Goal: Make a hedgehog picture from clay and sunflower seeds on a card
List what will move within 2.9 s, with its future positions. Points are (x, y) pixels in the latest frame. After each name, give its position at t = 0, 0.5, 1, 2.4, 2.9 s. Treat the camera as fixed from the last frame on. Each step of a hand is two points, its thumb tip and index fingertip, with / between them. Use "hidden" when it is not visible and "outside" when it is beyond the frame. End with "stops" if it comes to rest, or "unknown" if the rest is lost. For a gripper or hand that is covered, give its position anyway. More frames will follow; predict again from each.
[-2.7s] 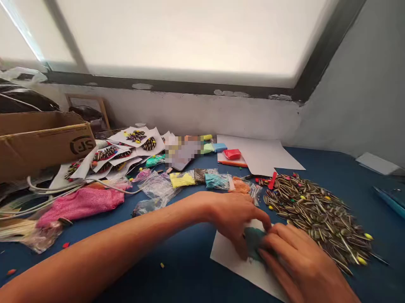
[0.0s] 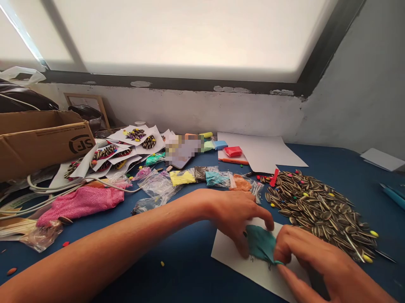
left hand: (249, 260)/(271, 230) (249, 261)/(272, 231) (247, 261)/(271, 231) (242, 240)/(266, 226) (250, 198)/(258, 203)

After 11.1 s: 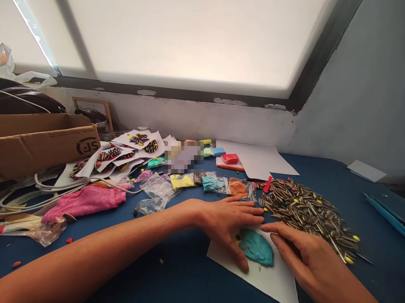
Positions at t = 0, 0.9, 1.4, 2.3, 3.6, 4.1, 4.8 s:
left hand: (245, 267)/(268, 221) (248, 270)/(268, 225) (245, 273)/(269, 224) (245, 274)/(269, 227) (243, 275)/(265, 219) (250, 277)/(263, 212) (248, 278)/(265, 218)

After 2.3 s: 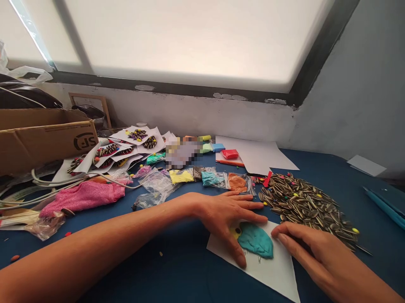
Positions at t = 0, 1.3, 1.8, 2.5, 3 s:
left hand: (246, 267)/(269, 221) (243, 267)/(265, 213) (250, 269)/(263, 207) (248, 271)/(265, 212) (249, 271)/(265, 214)
right hand: (281, 232)/(274, 245) (285, 240)/(255, 227) (273, 227)/(248, 222) (275, 233)/(249, 227) (275, 238)/(248, 228)

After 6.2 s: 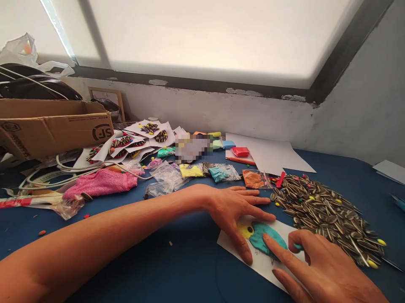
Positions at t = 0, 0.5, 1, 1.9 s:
small lump of teal clay: hidden (299, 240) (306, 250) (297, 237)

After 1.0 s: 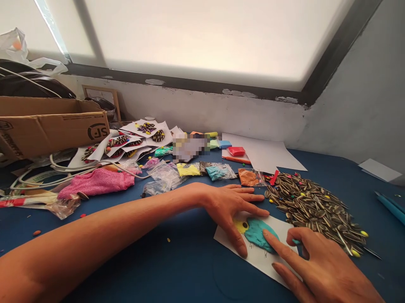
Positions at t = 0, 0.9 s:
small lump of teal clay: (296, 242) (288, 230)
right hand: (278, 261)/(264, 235) (268, 249)/(258, 226)

